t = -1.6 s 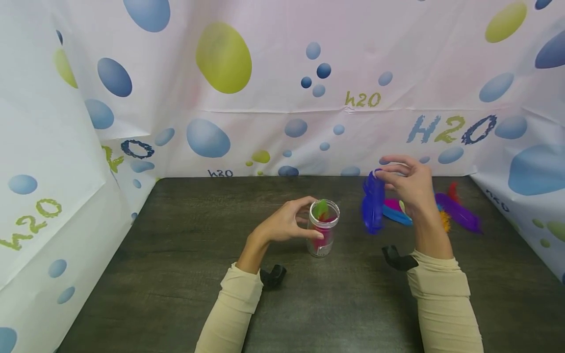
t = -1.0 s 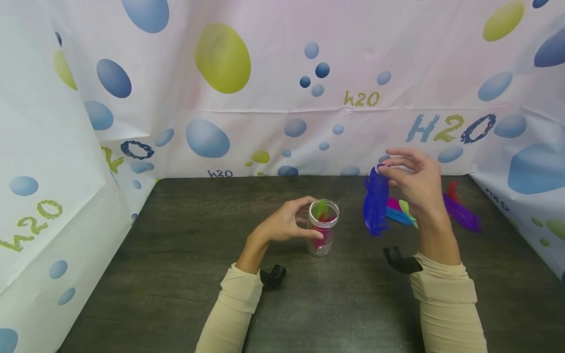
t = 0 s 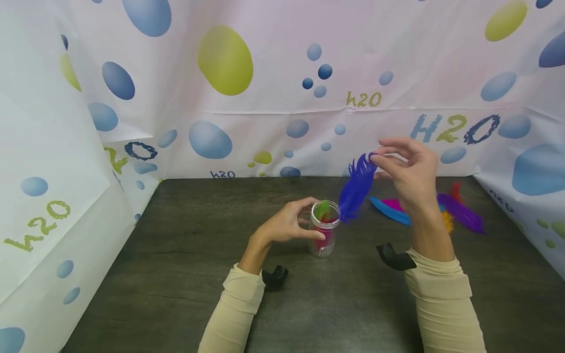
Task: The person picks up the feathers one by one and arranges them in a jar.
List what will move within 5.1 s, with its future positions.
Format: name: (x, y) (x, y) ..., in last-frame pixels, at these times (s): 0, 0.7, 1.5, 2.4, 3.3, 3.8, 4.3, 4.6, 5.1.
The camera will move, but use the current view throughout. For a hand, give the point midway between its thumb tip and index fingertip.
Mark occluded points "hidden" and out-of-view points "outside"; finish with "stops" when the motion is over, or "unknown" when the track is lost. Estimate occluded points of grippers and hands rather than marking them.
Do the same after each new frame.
dark blue feather: (356, 189) (337, 195) (328, 215) (328, 237) stops
right hand: (375, 149) (351, 156) (335, 178) (348, 177) (365, 176) (372, 174) (376, 176) (377, 181) (377, 188)

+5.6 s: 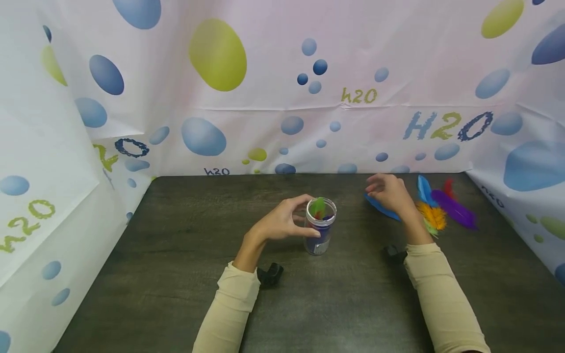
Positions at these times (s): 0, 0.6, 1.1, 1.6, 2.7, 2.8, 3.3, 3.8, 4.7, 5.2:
long light blue feather: (384, 209) (384, 209) (381, 210) (380, 210) (376, 210) (374, 209) (372, 205) (376, 203) (372, 198) (369, 195)
right hand: (369, 187) (369, 192) (368, 196) (369, 195) (375, 182) (375, 181) (381, 178) (381, 173) (385, 162) (384, 159)

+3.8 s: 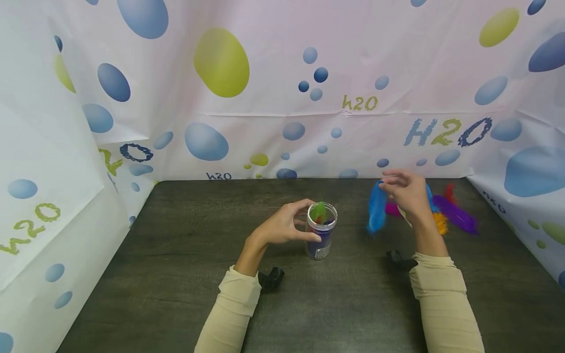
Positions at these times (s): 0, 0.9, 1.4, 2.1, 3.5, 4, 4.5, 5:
long light blue feather: (377, 208) (372, 203) (369, 200) (368, 195) (338, 188) (334, 191) (327, 210) (324, 218)
right hand: (382, 178) (385, 167) (384, 164) (383, 159) (351, 150) (346, 155) (335, 178) (328, 186)

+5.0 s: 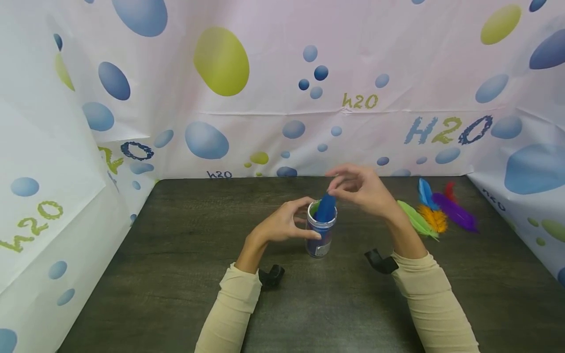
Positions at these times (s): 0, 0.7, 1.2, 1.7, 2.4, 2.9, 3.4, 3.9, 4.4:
long light blue feather: (324, 216) (323, 220) (322, 225) stops
right hand: (329, 184) (323, 189) (322, 191) (329, 187) (364, 179) (394, 182) (418, 178) (433, 188) (440, 200)

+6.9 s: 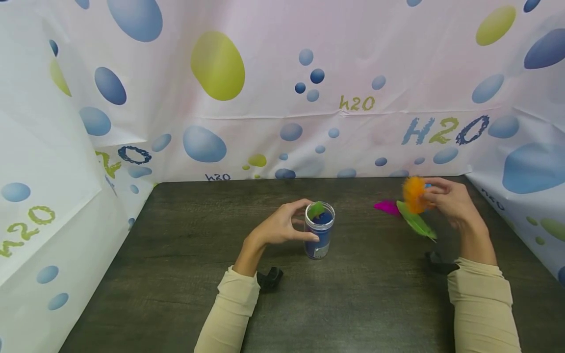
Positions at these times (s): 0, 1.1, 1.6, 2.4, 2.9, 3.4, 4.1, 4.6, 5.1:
fluffy orange feather: (416, 194) (391, 186) (380, 183) (351, 183) (328, 190) (321, 199) (322, 203) (322, 204) (321, 209)
right hand: (421, 187) (398, 180) (386, 173) (353, 171) (333, 179) (326, 192) (327, 196) (324, 186) (324, 195)

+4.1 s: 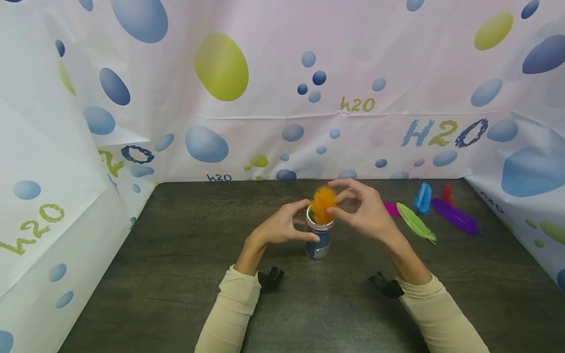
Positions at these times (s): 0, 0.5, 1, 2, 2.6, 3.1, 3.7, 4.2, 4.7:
right hand: (328, 198) (326, 188) (326, 197) (324, 194) (348, 188) (369, 185) (392, 184) (406, 185) (408, 191)

